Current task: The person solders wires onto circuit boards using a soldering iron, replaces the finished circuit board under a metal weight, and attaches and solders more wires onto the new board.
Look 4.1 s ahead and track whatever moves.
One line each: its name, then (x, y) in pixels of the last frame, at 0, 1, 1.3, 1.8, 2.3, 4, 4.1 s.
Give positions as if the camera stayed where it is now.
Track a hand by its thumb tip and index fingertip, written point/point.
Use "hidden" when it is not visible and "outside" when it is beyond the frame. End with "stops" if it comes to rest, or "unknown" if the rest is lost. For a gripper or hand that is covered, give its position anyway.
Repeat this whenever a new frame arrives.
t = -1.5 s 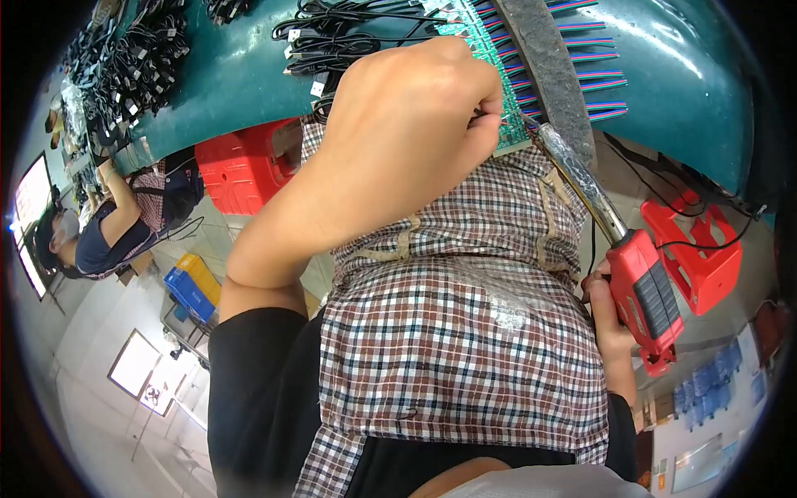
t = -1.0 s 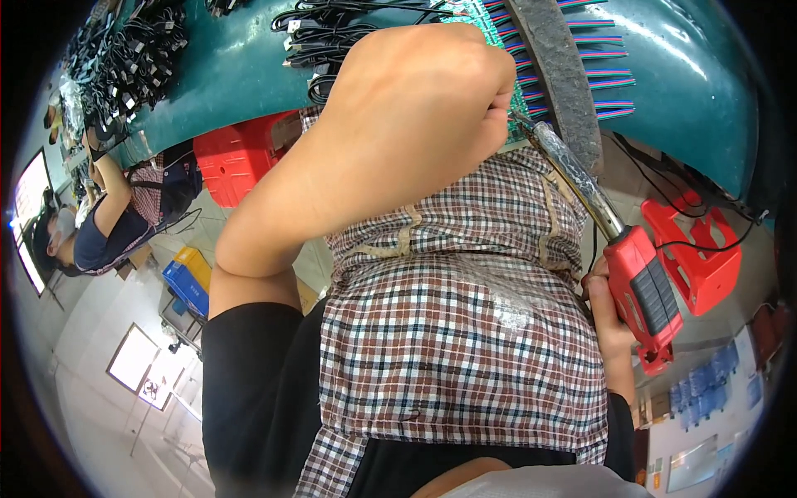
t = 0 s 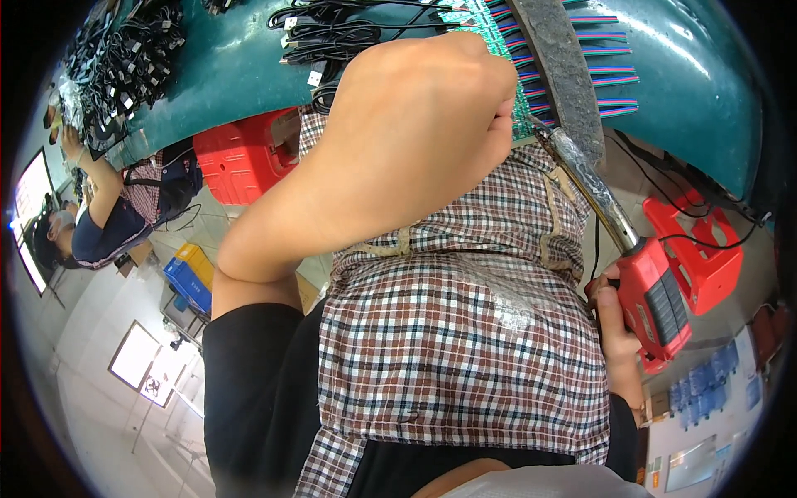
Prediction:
red soldering gun: (646, 270) (663, 276) (679, 262) (690, 259) (691, 254) (687, 140) (694, 142)
coiled black USB cable: hidden hidden hidden outside outside (358, 123) (359, 123)
left hand: (493, 117)/(484, 113) (482, 111)/(484, 107) (484, 113)/(478, 105) outside outside (524, 173)/(525, 165) (524, 171)/(525, 163)
right hand: (598, 292)/(603, 270) (610, 291)/(618, 272) (622, 282)/(628, 260) (637, 276)/(646, 257) (637, 269)/(644, 251) (553, 195)/(603, 123) (554, 195)/(607, 126)

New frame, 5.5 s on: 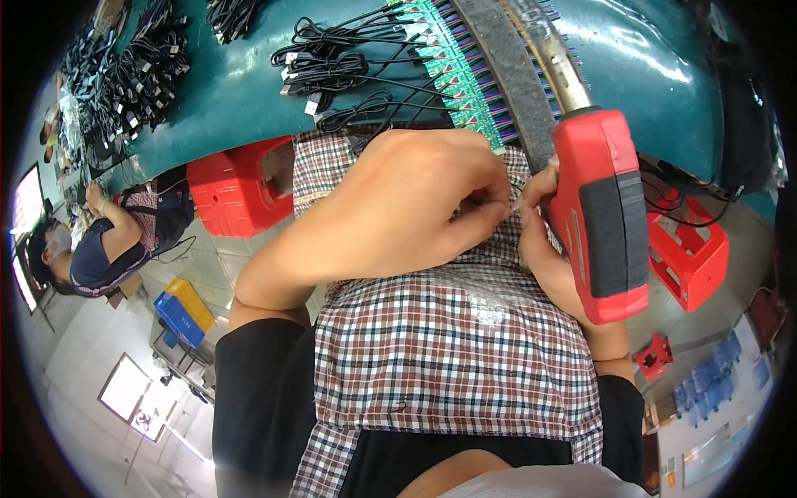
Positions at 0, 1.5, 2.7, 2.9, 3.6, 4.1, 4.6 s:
red soldering gun: (594, 168) (621, 271) (630, 272) (628, 273) (630, 273) (670, 263) (696, 213)
right hand: (530, 205)/(554, 155) (583, 288)/(584, 278) (580, 300)/(586, 275) (580, 301)/(586, 277) (580, 297)/(584, 275) (623, 274)/(625, 270) (647, 225)/(651, 211)

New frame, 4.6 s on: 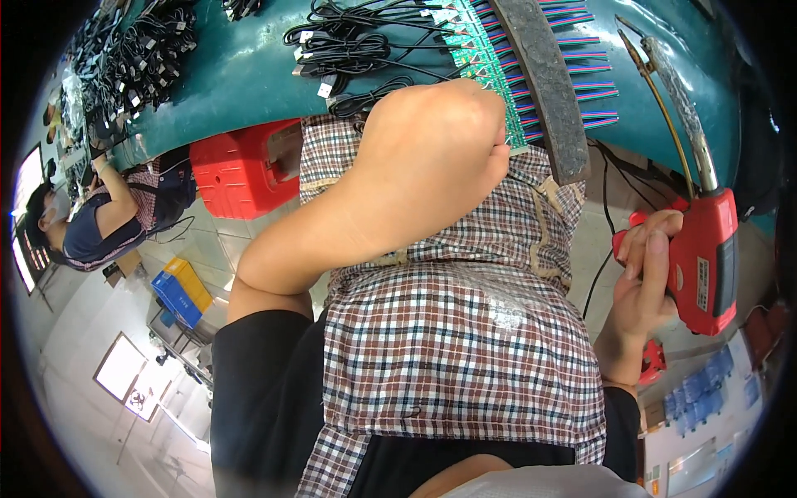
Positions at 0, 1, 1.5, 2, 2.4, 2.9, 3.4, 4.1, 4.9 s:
red soldering gun: (706, 224) (580, 42) (709, 150) (635, 102) (633, 102) (616, 100) (630, 132) (733, 111) (693, 94)
green circuit board with ribbon wires and USB cables: (491, 70) (491, 67) (444, 77) hidden (159, 10) (142, 4) (142, 4) (142, 4) hidden
green circuit board with ribbon wires: hidden hidden hidden hidden hidden hidden hidden (545, 5) (494, 67)
dark metal weight bar: (549, 75) (527, 28) (617, 78) (558, 60) (553, 56) (548, 48) (567, 55) (648, 41) (569, 43)
coiled black USB cable: hidden (400, 150) (388, 163) hidden hidden hidden hidden hidden hidden
left hand: (486, 143)/(482, 138) (449, 20)/outside (385, 5)/outside unknown
right hand: (654, 232)/(659, 217) (536, 99)/(602, 51) (601, 124)/(656, 98) (562, 122)/(624, 88) (557, 125)/(621, 95) (546, 118)/(611, 83) (545, 127)/(626, 103) (623, 103)/(696, 88) (571, 109)/(651, 83)

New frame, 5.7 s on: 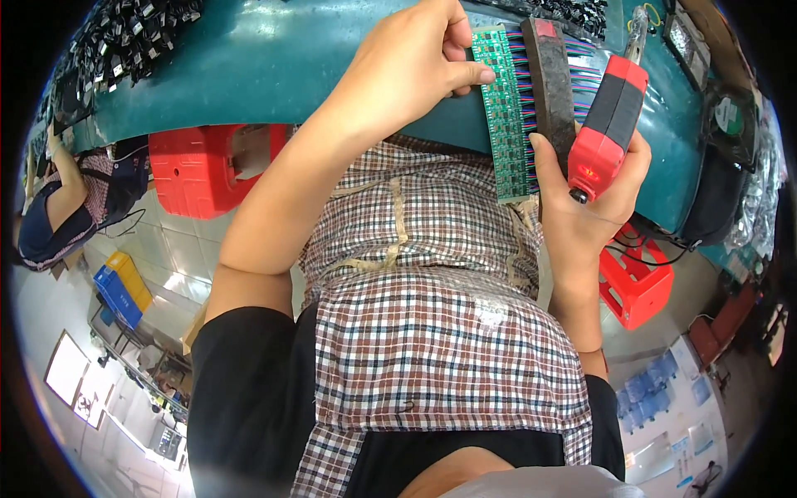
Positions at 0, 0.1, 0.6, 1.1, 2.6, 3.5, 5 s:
red soldering gun: (614, 108) (612, 109) (726, 217) hidden (649, 236) (637, 218) (628, 215)
left hand: (482, 68)/(456, 45) (481, 69)/(454, 48) outside outside (465, 60)/(463, 47) (458, 62)/(461, 47) (456, 64)/(463, 51)
right hand: (538, 139)/(608, 119) (536, 137)/(608, 117) (648, 184)/(681, 176) unknown

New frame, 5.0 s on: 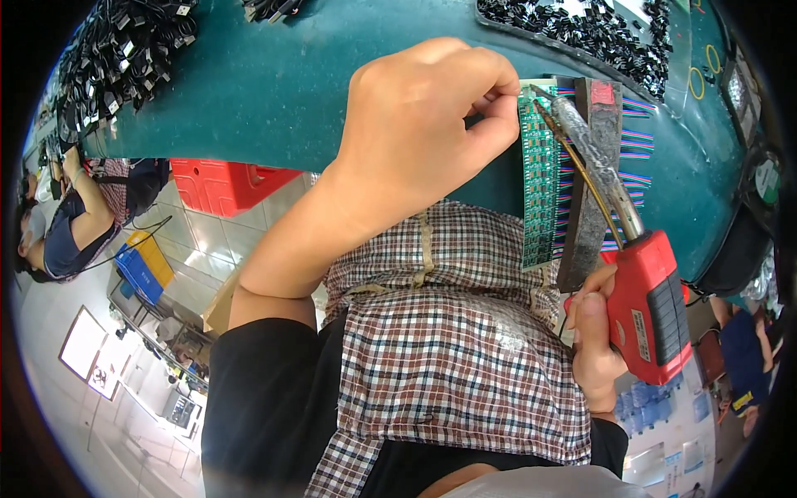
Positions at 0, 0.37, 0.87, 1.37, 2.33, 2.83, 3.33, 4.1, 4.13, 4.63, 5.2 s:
red soldering gun: (644, 269) (642, 273) (642, 276) (658, 282) (672, 303) (658, 295) (647, 290) (628, 271) (628, 271) (631, 277) (638, 281)
left hand: (491, 97)/(500, 86) (492, 95)/(502, 86) (490, 95)/(500, 86) (490, 95)/(500, 86) outside (490, 116)/(500, 103) stops
right hand: (581, 296)/(591, 292) (581, 299)/(591, 295) (581, 302)/(590, 295) (595, 300)/(596, 303) (612, 309)/(608, 309) (597, 310)/(601, 311) (585, 308)/(592, 302) (574, 297)/(582, 298) (574, 297)/(582, 298) (572, 301)/(583, 293) (578, 301)/(587, 294)

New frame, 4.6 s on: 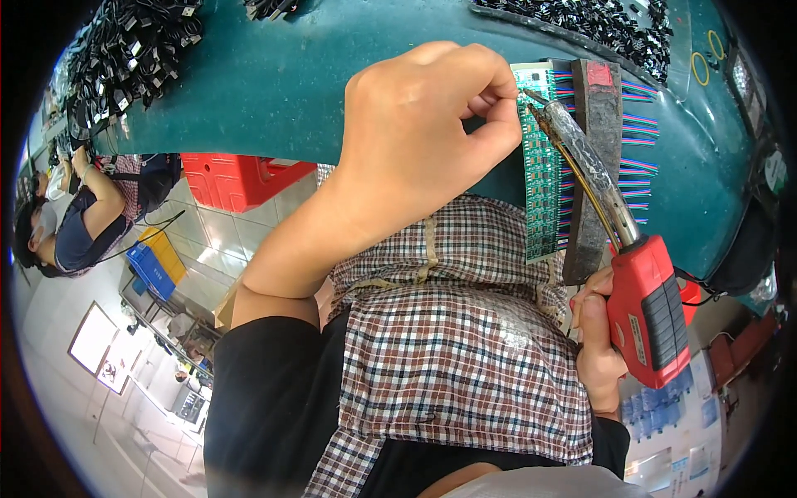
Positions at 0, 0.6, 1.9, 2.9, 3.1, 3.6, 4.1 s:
red soldering gun: (641, 273) (648, 277) (641, 273) (656, 283) (665, 288) (679, 310) (679, 304)
right hand: (580, 298)/(592, 289) (586, 298)/(596, 291) (586, 295)/(600, 283) (598, 299)/(603, 304) (603, 302)/(604, 303) (626, 310)/(618, 307) (627, 306)/(616, 307)

